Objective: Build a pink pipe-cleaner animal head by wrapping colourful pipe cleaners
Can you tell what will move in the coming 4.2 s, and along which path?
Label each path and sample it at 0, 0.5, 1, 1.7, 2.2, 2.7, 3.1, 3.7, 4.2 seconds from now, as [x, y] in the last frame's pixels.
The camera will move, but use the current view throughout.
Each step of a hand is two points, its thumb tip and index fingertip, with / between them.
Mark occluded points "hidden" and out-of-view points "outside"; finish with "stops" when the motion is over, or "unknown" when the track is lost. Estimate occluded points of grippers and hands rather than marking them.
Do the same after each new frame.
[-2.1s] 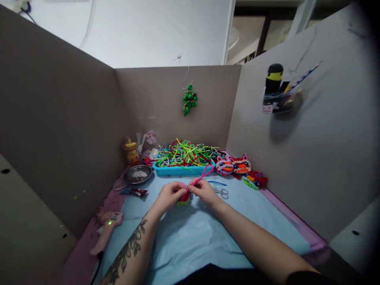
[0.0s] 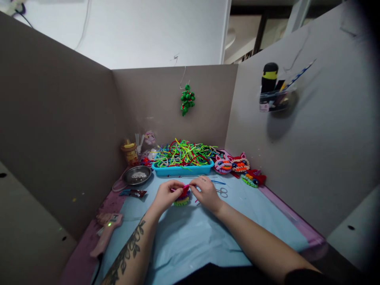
pink pipe cleaner: [190, 187] [191, 186] [187, 190] [196, 195] [194, 191] [190, 188] [192, 187] [195, 187] [201, 183]
small red pipe-cleaner ear piece: [185, 192] [181, 184] [180, 184] [190, 179] [188, 182] [184, 185] [183, 186] [174, 178] [141, 172]
left hand: [184, 189]/[185, 187] [183, 187]/[181, 178] [181, 185]/[179, 182] [174, 181]/[171, 175] [174, 179]/[171, 178] [179, 187]/[182, 183] [181, 186]/[183, 182] [172, 178]/[172, 178] [139, 174]/[137, 176]
right hand: [191, 186]/[189, 187] [193, 185]/[190, 186] [187, 189]/[188, 190] [193, 181]/[195, 182] [192, 184]/[194, 184] [188, 189]/[189, 190] [187, 192]/[187, 193] [192, 186]/[192, 188] [194, 183]/[201, 173]

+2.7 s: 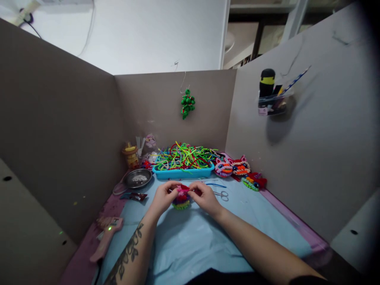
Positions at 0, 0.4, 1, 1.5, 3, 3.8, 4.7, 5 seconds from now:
pink pipe cleaner: [190, 191] [192, 190] [196, 190] [201, 186] [207, 198] [210, 189] [212, 164] [211, 177]
small red pipe-cleaner ear piece: [184, 188] [183, 190] [174, 181] [142, 175] [177, 183] [175, 182] [168, 180] [170, 179]
left hand: [179, 190]/[182, 186] [181, 189]/[183, 185] [172, 181]/[172, 181] [139, 177]/[138, 179] [171, 190]/[174, 188] [169, 187]/[172, 185] [164, 184]/[164, 181] [167, 185]/[167, 181]
right hand: [189, 192]/[189, 193] [188, 195]/[188, 197] [192, 190]/[192, 191] [195, 186]/[201, 176] [202, 177]/[203, 173] [211, 170]/[210, 170] [205, 152]/[202, 151] [207, 164]/[208, 162]

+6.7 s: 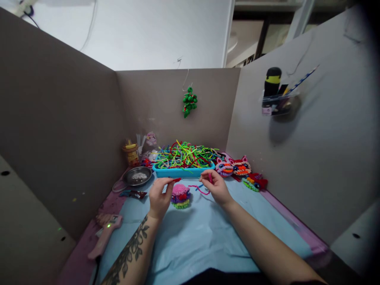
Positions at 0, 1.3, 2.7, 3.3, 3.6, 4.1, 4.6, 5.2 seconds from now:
pink pipe cleaner: [204, 192] [204, 192] [204, 194] [194, 193] [194, 193] [191, 201] [189, 203] [193, 197]
small red pipe-cleaner ear piece: [176, 180] [177, 180] [179, 181] [184, 191] [185, 193] [181, 196] [181, 196] [184, 196]
left hand: [172, 184]/[174, 181] [173, 185]/[174, 182] [175, 184]/[176, 182] [185, 191]/[187, 189] [184, 189]/[186, 186] [184, 186]/[186, 189] [184, 187]/[184, 190] [169, 185]/[173, 184]
right hand: [202, 180]/[203, 175] [203, 180]/[202, 174] [201, 180]/[200, 173] [187, 195]/[186, 187] [189, 195]/[188, 193] [189, 201]/[184, 199] [188, 201]/[181, 196] [190, 198]/[186, 197]

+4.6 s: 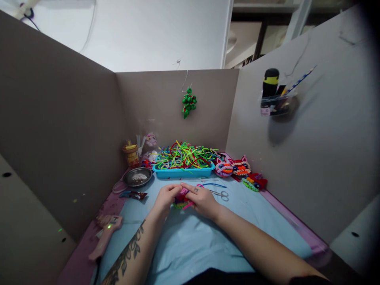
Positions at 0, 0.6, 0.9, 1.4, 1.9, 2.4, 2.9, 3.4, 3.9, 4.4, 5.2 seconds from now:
pink pipe cleaner: [189, 203] [193, 198] [194, 192] [192, 197] [198, 189] [188, 193] [188, 193] [187, 190] [187, 190] [185, 194] [184, 192]
small red pipe-cleaner ear piece: [181, 196] [184, 196] [186, 194] [187, 193] [182, 188] [186, 185] [188, 186] [185, 183] [184, 184] [182, 189] [184, 188]
left hand: [184, 187]/[184, 191] [169, 186]/[173, 185] [172, 183]/[173, 183] [187, 193]/[189, 192] [179, 186]/[181, 183] [182, 185]/[184, 182] [185, 187]/[188, 184] [181, 184]/[181, 181] [180, 183]/[179, 182] [179, 188]/[178, 187] [184, 188]/[184, 183]
right hand: [188, 202]/[181, 197] [190, 198]/[186, 198] [189, 194]/[187, 191] [191, 195]/[185, 191] [192, 187]/[194, 184] [190, 189]/[190, 197] [191, 190]/[190, 197] [190, 190]/[189, 189] [189, 190]/[189, 186] [187, 197]/[183, 195] [190, 196]/[181, 192]

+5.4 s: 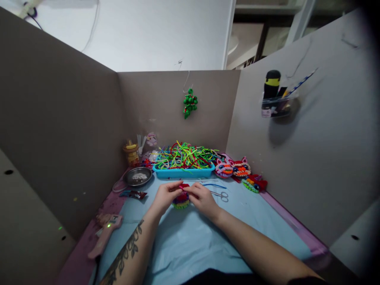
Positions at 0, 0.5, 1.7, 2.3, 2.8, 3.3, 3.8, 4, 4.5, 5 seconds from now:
pink pipe cleaner: [184, 191] [184, 192] [184, 192] [185, 193] [185, 197] [184, 197] [185, 200] [185, 199] [183, 204] [183, 206]
small red pipe-cleaner ear piece: [185, 187] [185, 186] [181, 185] [182, 195] [183, 201] [182, 199] [183, 202] [182, 200] [181, 207] [181, 209]
left hand: [185, 190]/[184, 182] [184, 189]/[183, 181] [179, 183]/[177, 182] [182, 191]/[182, 192] [186, 196]/[185, 195] [182, 193]/[177, 190] [184, 197]/[180, 194] [183, 194]/[177, 192] [185, 201]/[180, 198] [183, 203]/[181, 200]
right hand: [190, 194]/[182, 190] [190, 195]/[180, 189] [188, 196]/[184, 191] [190, 198]/[185, 201] [188, 203]/[185, 200] [188, 200]/[185, 202] [187, 202]/[186, 200] [189, 199]/[186, 199] [187, 202]/[187, 207] [187, 204]/[187, 205]

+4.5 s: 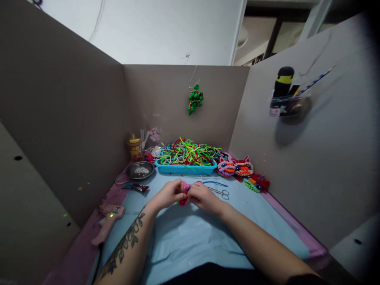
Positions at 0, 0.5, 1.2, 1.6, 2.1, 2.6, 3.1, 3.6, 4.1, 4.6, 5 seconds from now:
pink pipe cleaner: [185, 199] [184, 201] [184, 202] [190, 188] [191, 187] [191, 188] [191, 183] [191, 185] [191, 183] [191, 185] [191, 186]
small red pipe-cleaner ear piece: [183, 202] [183, 203] [183, 204] [189, 189] [189, 189] [190, 190] [190, 185] [190, 187] [191, 185] [190, 187] [190, 188]
left hand: [187, 196]/[182, 193] [185, 198]/[183, 195] [185, 200]/[184, 193] [183, 184]/[184, 185] [189, 186]/[188, 190] [189, 188]/[187, 193] [190, 187]/[189, 180] [189, 189]/[192, 183] [191, 189]/[191, 183] [190, 188]/[189, 192] [189, 187]/[186, 191]
right hand: [189, 197]/[189, 202] [188, 199]/[188, 200] [188, 200]/[188, 202] [193, 190]/[197, 190] [193, 190]/[196, 190] [193, 191]/[195, 191] [193, 186]/[196, 188] [193, 187]/[196, 189] [194, 185]/[197, 187] [194, 187]/[197, 189] [193, 189]/[196, 190]

